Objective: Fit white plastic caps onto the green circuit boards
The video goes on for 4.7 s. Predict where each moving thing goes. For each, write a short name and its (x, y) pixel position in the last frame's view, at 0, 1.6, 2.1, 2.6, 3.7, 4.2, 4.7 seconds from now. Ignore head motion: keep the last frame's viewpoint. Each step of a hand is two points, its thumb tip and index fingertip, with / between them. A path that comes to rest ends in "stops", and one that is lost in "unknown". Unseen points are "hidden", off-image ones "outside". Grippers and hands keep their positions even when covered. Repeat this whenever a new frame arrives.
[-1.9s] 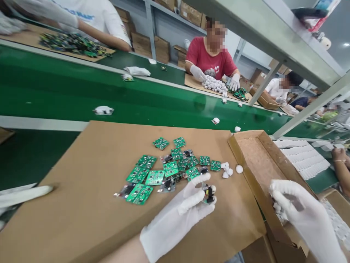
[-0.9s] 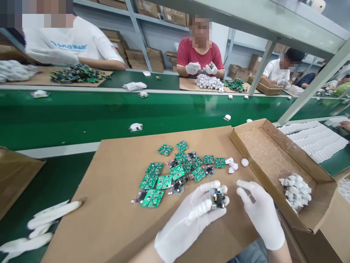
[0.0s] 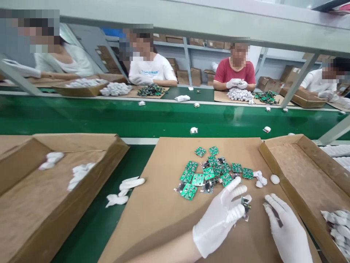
green circuit board: (246, 207) (243, 206) (244, 203) (244, 200) hidden (242, 203) (241, 207)
left hand: (246, 206)/(242, 181) (244, 206)/(245, 194) unknown

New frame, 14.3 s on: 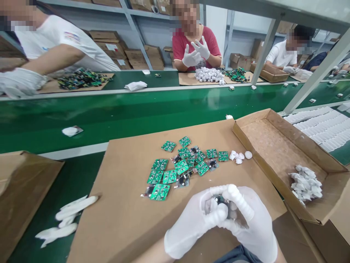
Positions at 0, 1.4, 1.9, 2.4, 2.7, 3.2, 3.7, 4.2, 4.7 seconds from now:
green circuit board: (224, 207) (226, 206) (221, 211) (221, 217) (223, 209) (223, 211) (226, 213) (229, 221) (226, 223)
white plastic cap: (222, 210) (219, 206) (215, 210) (216, 216) (218, 208) (220, 209) (221, 208) (225, 219) (221, 220)
white plastic cap: (233, 213) (228, 205) (224, 210) (226, 215) (227, 207) (229, 209) (230, 209) (234, 222) (231, 222)
left hand: (229, 210)/(235, 196) (216, 198)/(241, 193) (213, 199)/(222, 215) (211, 202)/(210, 224) (208, 195)/(214, 220) (218, 198)/(217, 221) (218, 199)/(220, 220) (227, 210)/(233, 234) (220, 208)/(220, 236)
right hand: (221, 220)/(232, 185) (225, 222)/(231, 184) (220, 228)/(223, 191) (219, 239)/(217, 199) (223, 224)/(228, 182) (225, 223)/(216, 191) (223, 240)/(223, 190) (224, 250)/(227, 193) (221, 250)/(220, 195)

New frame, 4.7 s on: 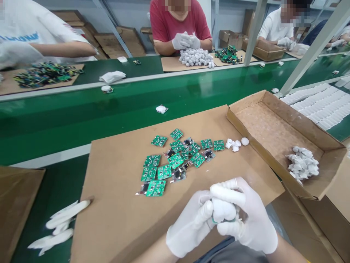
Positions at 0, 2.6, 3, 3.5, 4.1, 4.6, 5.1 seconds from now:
green circuit board: (224, 213) hidden (192, 102) stops
green circuit board: (198, 160) (198, 160) (200, 163) (204, 167) (209, 174) (203, 175) (206, 178)
white plastic cap: (219, 210) hidden (192, 102) stops
white plastic cap: (229, 212) hidden (195, 101) stops
white plastic cap: hidden hidden hidden hidden (293, 139) (268, 153) (222, 178)
small clump of white caps: hidden hidden hidden hidden (300, 147) (287, 140) (273, 132)
left hand: (215, 201)/(218, 226) (202, 167)/(214, 167) (195, 170)/(200, 157) (197, 167)/(198, 152) (205, 170)/(209, 158) (197, 169)/(207, 159) (200, 174)/(207, 163)

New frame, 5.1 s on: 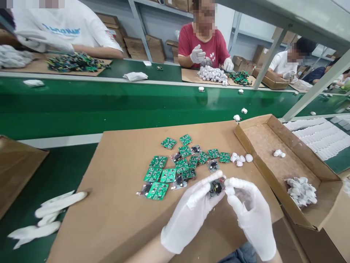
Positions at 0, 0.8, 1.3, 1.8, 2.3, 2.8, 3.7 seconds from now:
green circuit board: (216, 188) (216, 187) (212, 180) (213, 185) (220, 195) (215, 197) (215, 207)
white plastic cap: (230, 191) hidden hidden hidden (229, 202) (224, 201) (224, 211)
left hand: (212, 182)/(218, 173) (216, 182)/(219, 174) (210, 175)/(215, 170) (213, 179)/(218, 173) (224, 198)/(222, 184) (224, 205)/(219, 191) (225, 220)/(224, 210)
right hand: (228, 194)/(230, 182) (236, 196)/(227, 184) (224, 210)/(224, 185) (233, 183)/(224, 174) (226, 193)/(227, 194) (238, 210)/(223, 203) (228, 216)/(222, 201)

